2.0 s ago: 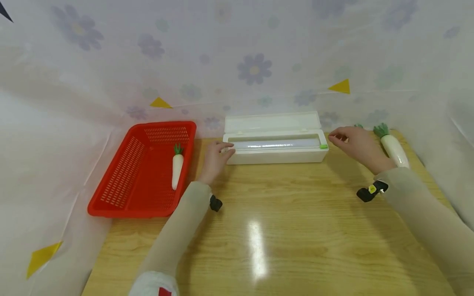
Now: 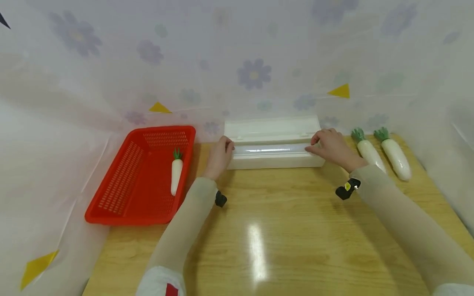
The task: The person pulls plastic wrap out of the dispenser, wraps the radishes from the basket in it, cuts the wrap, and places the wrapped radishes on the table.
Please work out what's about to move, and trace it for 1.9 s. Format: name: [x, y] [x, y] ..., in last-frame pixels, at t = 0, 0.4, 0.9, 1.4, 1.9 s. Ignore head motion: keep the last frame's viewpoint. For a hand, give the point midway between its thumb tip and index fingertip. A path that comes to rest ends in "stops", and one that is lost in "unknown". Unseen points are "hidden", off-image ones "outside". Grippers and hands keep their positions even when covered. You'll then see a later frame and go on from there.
clear plastic wrap sheet: [273, 150] [272, 149] [272, 147] [273, 143] [273, 139]
left hand: [235, 145] [236, 147] [234, 144] [231, 140] [228, 130]
right hand: [312, 148] [312, 144] [312, 139] [317, 134] [320, 122]

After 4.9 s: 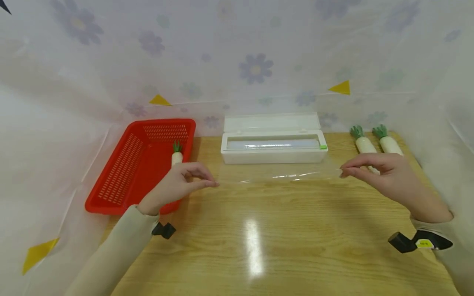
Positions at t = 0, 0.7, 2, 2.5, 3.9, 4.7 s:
clear plastic wrap sheet: [277, 168] [278, 193] stops
left hand: [215, 183] [225, 224] [236, 223] [235, 224] [175, 145] [179, 166]
right hand: [350, 170] [336, 227] [319, 220] stops

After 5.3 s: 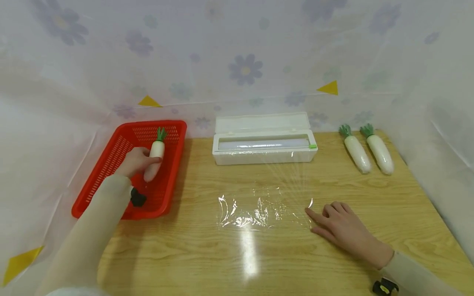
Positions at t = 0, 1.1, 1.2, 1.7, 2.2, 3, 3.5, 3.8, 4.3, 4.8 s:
white radish with green leaves: [156, 155] [224, 160] [240, 170] [280, 208] [278, 211] [277, 204] [275, 205] [276, 201] stops
left hand: [160, 159] [223, 166] [238, 176] [274, 212] [274, 213] [273, 203] [270, 204] [269, 200] stops

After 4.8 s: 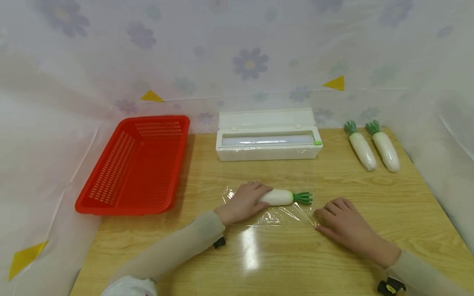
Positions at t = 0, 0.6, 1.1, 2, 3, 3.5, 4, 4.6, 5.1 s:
white radish with green leaves: [279, 197] [276, 196] [276, 196] [276, 196] [276, 196] [277, 192] [275, 190] [274, 186] [274, 182]
clear plastic wrap sheet: [270, 185] [269, 188] [270, 186] [272, 181] [272, 179] [272, 177] [270, 176] stops
left hand: [274, 196] [242, 222] [241, 222] [233, 189] [236, 184] [271, 197] [269, 192] [266, 187] [265, 181]
right hand: [316, 220] [324, 223] [323, 212] [320, 192] [311, 182] [288, 195] [285, 191] [284, 187] [285, 183]

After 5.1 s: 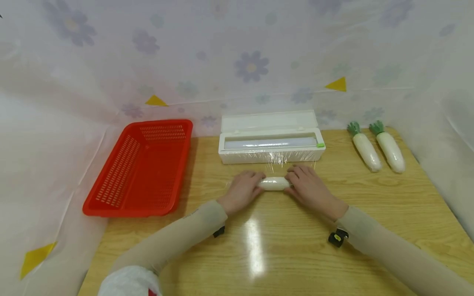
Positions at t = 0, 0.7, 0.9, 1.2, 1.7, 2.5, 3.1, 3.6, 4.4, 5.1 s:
clear plastic wrap sheet: [273, 173] [273, 171] [272, 170] [272, 169] [274, 169] [261, 163] stops
green slide cutter: [321, 146] [321, 146] [321, 146] [321, 146] [321, 146] [321, 146] [319, 147] [314, 149] [294, 150] [258, 150]
left hand: [268, 182] [264, 178] [264, 176] [262, 175] [268, 174] [316, 150] [328, 147] [322, 149] [298, 150] [260, 151]
right hand: [288, 184] [287, 179] [287, 177] [288, 175] [307, 161] [321, 149] stops

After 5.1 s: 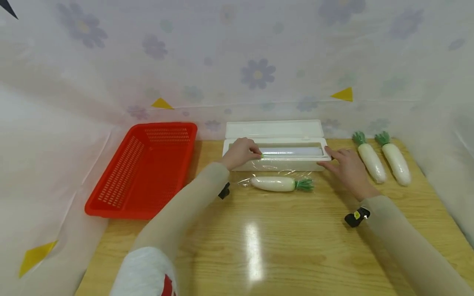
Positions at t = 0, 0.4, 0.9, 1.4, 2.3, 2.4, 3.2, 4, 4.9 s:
white radish with green leaves: [280, 184] [280, 184] [280, 184] [280, 184] [280, 184] [280, 184] [278, 182] [275, 187] [280, 209]
clear plastic wrap sheet: [276, 176] [276, 176] [276, 176] [276, 176] [276, 176] [276, 176] [276, 177] [271, 183] [277, 202]
green slide cutter: [261, 156] [246, 156] [234, 156] [227, 156] stops
left hand: [264, 157] [250, 157] [237, 157] [231, 157] [228, 149] [230, 148] [270, 184] [264, 183] [270, 208]
right hand: [326, 157] [326, 158] [326, 157] [326, 156] [328, 155] [323, 158] [290, 182] [285, 187] [291, 204]

